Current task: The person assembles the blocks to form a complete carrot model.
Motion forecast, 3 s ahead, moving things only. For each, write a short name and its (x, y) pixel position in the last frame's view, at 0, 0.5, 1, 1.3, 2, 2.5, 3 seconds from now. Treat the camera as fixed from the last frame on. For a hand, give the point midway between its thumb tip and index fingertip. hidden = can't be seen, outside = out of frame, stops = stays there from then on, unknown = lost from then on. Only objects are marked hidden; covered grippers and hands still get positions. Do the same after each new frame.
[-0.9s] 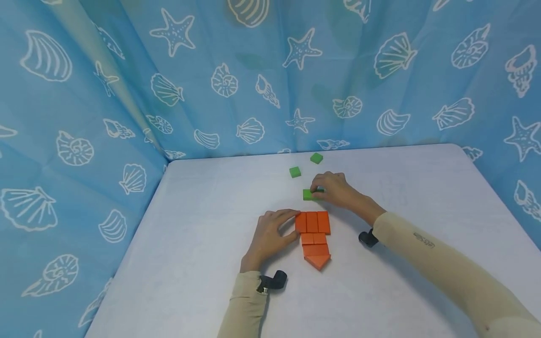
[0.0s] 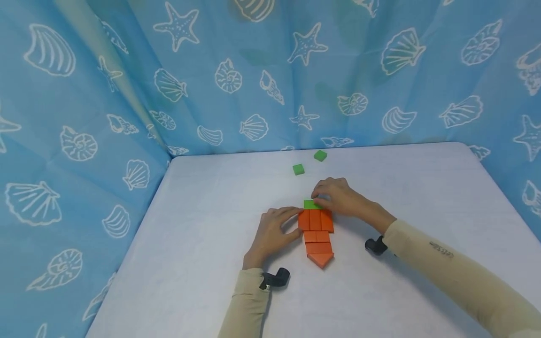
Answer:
small green square block: (298, 169) (299, 170) (297, 182) (297, 189) (300, 197) stops
small green square block: (320, 155) (320, 155) (320, 155) (320, 155) (320, 155) (320, 156) (323, 173)
right hand: (315, 200) (305, 172) (304, 183) (304, 191) (310, 186) (323, 158) (328, 174)

